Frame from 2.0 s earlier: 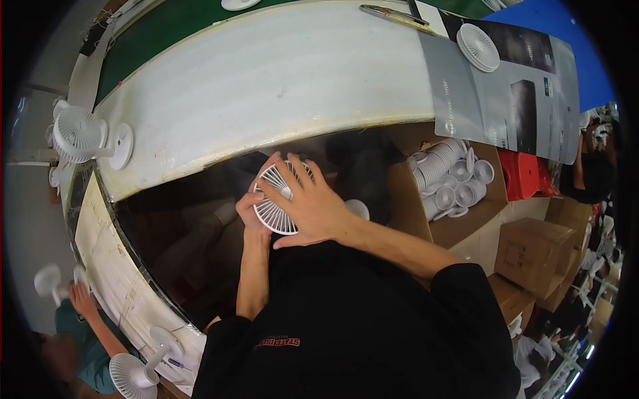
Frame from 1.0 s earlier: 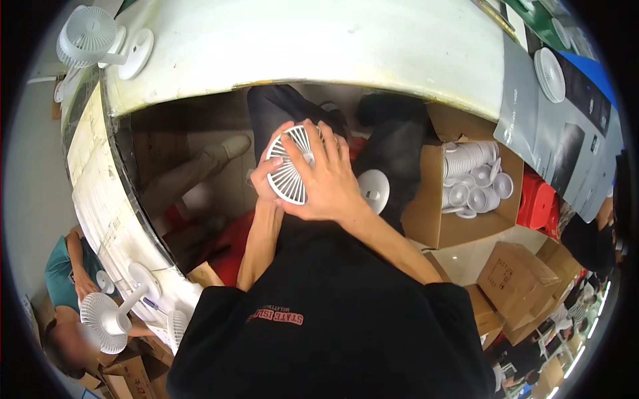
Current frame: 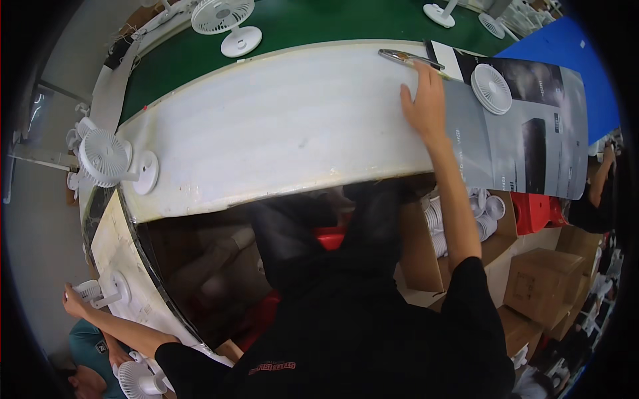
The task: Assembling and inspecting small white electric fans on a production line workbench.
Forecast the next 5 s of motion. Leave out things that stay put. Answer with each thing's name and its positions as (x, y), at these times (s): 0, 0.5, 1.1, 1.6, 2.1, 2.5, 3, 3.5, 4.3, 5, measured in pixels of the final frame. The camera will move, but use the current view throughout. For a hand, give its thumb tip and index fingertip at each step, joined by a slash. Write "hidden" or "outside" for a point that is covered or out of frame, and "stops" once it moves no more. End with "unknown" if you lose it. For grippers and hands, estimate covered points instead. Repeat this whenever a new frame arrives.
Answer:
white desk fan: (229, 22) (229, 22) (284, 2) (338, 32) (329, 42) (326, 49) (346, 31) (355, 26) (315, 11) (305, 10)
metal pliers with yellowish handle: (407, 59) (382, 28) (380, 28) (349, 71) (370, 68) (385, 71) (333, 78) (323, 78) (300, 67) (296, 63)
small white knob: hidden hidden hidden (343, 80) (342, 81) (327, 98) (338, 92) (349, 85) (321, 66) (318, 63)
left hand: (68, 282)/(68, 289) (140, 102)/(131, 82) (276, 3)/outside (334, 25)/outside (280, 65)/(273, 27) (320, 75)/(319, 60) (319, 59)/(321, 49) (326, 50)/(326, 50) (297, 36)/(301, 44) (284, 23)/(299, 38)
right hand: (402, 85)/(412, 67) (385, 42)/(394, 37) (360, 43)/(373, 45) (324, 81)/(348, 67) (358, 82)/(368, 70) (374, 72)/(384, 83) (360, 104)/(356, 91) (361, 100)/(352, 87) (334, 77)/(317, 51) (327, 69)/(312, 53)

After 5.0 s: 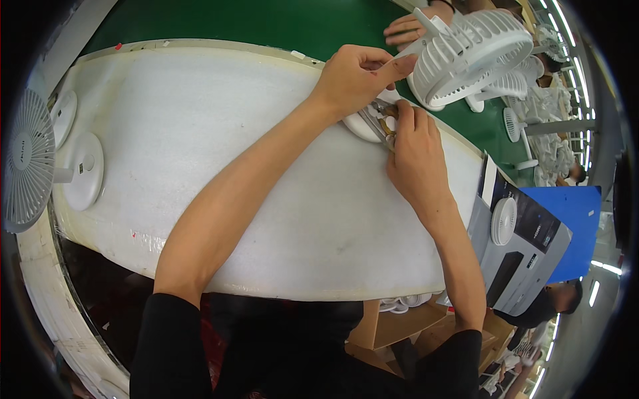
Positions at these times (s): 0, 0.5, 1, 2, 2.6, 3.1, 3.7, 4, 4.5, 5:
white desk fan: (449, 70) (449, 71) (433, 72) (440, 75) stops
metal pliers with yellowish handle: (384, 123) (388, 126) (460, 201) (429, 312) (428, 232) (415, 243) (380, 233) (376, 232) (373, 211) (465, 218)
left hand: (417, 64)/(399, 82) (420, 65)/(399, 82) (385, 64)/(371, 37) (396, 305)/(348, 318) (412, 265)/(371, 269) (400, 271)/(378, 249) (376, 275)/(335, 271) (364, 269)/(325, 269) (355, 244)/(330, 252) (344, 120)/(333, 107)
right hand: (398, 139)/(398, 111) (409, 140)/(402, 103) (446, 231)/(444, 242) (394, 387)/(409, 358) (390, 247)/(403, 265) (395, 235)/(390, 243) (384, 237)/(382, 244) (385, 242)/(379, 243) (362, 230)/(357, 236) (474, 208)/(444, 204)

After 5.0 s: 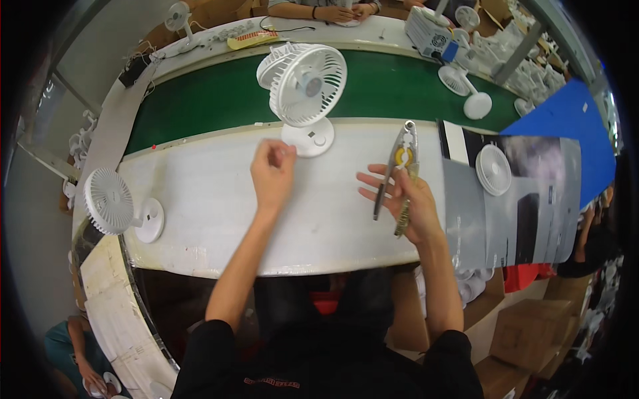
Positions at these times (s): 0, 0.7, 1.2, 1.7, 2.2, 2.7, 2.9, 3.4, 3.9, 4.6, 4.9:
white desk fan: (308, 97) (315, 100) (320, 98) (320, 98) (316, 96) (316, 101) (307, 92) (297, 96) (292, 95) (300, 103) (295, 111)
metal pliers with yellowish handle: (400, 175) (333, 145) (333, 145) (333, 150) (332, 143) (328, 144) (326, 144) (320, 154) (321, 153) (339, 152) (349, 153)
small white knob: (319, 141) hidden hidden (328, 143) (326, 140) hidden hidden hidden (322, 150) (342, 150) hidden
left hand: (293, 151)/(285, 146) (288, 110)/(303, 117) (304, 119)/(309, 109) (308, 122)/(310, 111) (308, 119)/(306, 113) (309, 119)/(308, 114) (301, 112)/(310, 123) (298, 111)/(303, 132) (297, 111)/(304, 130) (299, 114)/(304, 129) (288, 117)/(295, 121)
right hand: (401, 163)/(378, 173) (349, 158)/(349, 150) (361, 146)/(357, 139) (360, 157)/(358, 151) (344, 145)/(337, 132) (343, 144)/(335, 134) (345, 151)/(333, 134) (334, 152)/(324, 142) (338, 152)/(325, 137) (357, 153)/(343, 135) (368, 162)/(349, 137)

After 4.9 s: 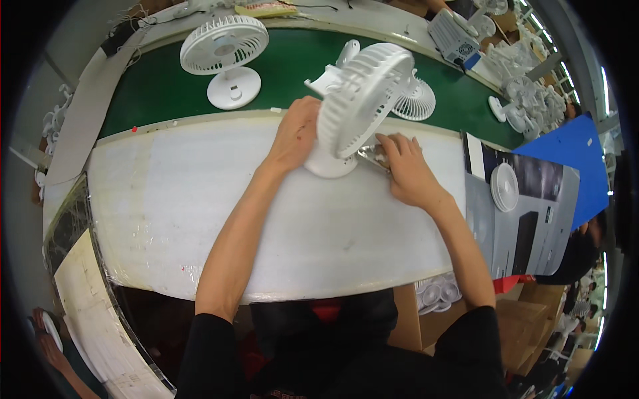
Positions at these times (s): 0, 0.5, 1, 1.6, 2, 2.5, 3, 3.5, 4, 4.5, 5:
white desk fan: (227, 57) (202, 50) (173, 75) (240, 189) (234, 175) (268, 191) (282, 197) (283, 201) (284, 208) (286, 201) (293, 180)
metal pliers with yellowish handle: (377, 157) (381, 171) (379, 168) (375, 193) (398, 233) (308, 213) (292, 225) (285, 224) (287, 223) (290, 224) (297, 217)
small white knob: (236, 94) hidden hidden hidden hidden (276, 219) hidden hidden hidden (287, 226) (302, 213)
left hand: (322, 108)/(325, 113) (231, 60)/(200, 59) (209, 76)/(180, 80) (279, 206)/(252, 176) (261, 191)/(245, 169) (266, 184)/(260, 158) (263, 190)/(262, 168) (261, 192)/(263, 169) (264, 195)/(269, 180) (265, 192)/(266, 173) (291, 183)/(291, 163)
right hand: (396, 169)/(381, 139) (393, 178)/(392, 156) (392, 176)/(396, 160) (387, 205)/(393, 202) (393, 247)/(390, 249) (322, 237)/(318, 220) (316, 235)/(316, 220) (318, 240)/(316, 231) (322, 245)/(321, 234) (319, 244)/(310, 225) (314, 216)/(305, 192)

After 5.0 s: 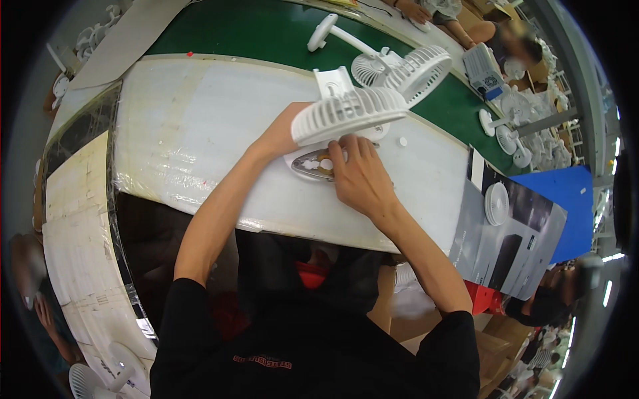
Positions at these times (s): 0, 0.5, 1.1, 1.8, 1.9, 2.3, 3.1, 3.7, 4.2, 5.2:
white desk fan: (342, 121) (351, 135) (353, 132) (345, 119) (348, 125) (340, 117) (347, 114) (359, 132) (354, 125) (360, 144)
metal pliers with yellowish handle: (321, 166) (322, 173) (325, 171) (331, 161) (328, 165) (327, 161) (349, 158) (327, 173) (334, 170) (412, 177)
left hand: (327, 133)/(330, 119) (338, 136)/(334, 130) (336, 129)/(325, 130) (331, 127)/(324, 125) (331, 127)/(323, 126) (328, 130)/(322, 123) (329, 137)/(324, 126) (342, 132)/(335, 129) (338, 132)/(330, 127) (336, 141)/(335, 128)
right hand: (337, 168)/(335, 147) (340, 169)/(334, 146) (342, 162)/(339, 147) (350, 158)/(346, 143) (349, 158)/(345, 144) (351, 168)/(344, 147) (369, 160)/(365, 150) (346, 176)/(344, 158) (356, 170)/(350, 157) (337, 176)/(337, 161)

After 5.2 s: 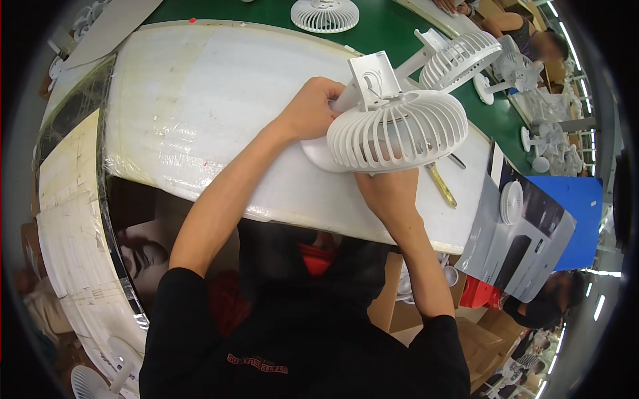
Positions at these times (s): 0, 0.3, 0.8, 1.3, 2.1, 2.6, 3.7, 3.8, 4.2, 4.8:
white desk fan: (454, 62) (454, 62) (454, 62) (454, 62) (454, 62) (454, 62) (454, 62) (454, 62) (432, 87) outside
white desk fan: (387, 128) (389, 129) (366, 122) (323, 96) (287, 66) outside outside stops
small white knob: hidden hidden hidden (434, 156) (421, 155) (445, 149) (421, 40) (411, 20) hidden hidden
small white knob: hidden hidden hidden (426, 154) (416, 153) (433, 148) (414, 35) (406, 15) hidden hidden
left hand: (358, 121)/(357, 106) (357, 121)/(359, 105) (346, 114)/(345, 97) (301, 94)/(299, 81) (273, 88)/(275, 73) (305, 12)/(310, 15) outside (361, 26)/(376, 25) (378, 117)/(384, 100) outside
right hand: (357, 161)/(359, 144) (361, 165)/(352, 150) (427, 137)/(434, 126) (430, 161)/(428, 151) (420, 165)/(419, 152) (438, 155)/(437, 144) (417, 38)/(415, 37) (407, 15)/(405, 16) outside/(411, 0) (425, 81)/(423, 78)

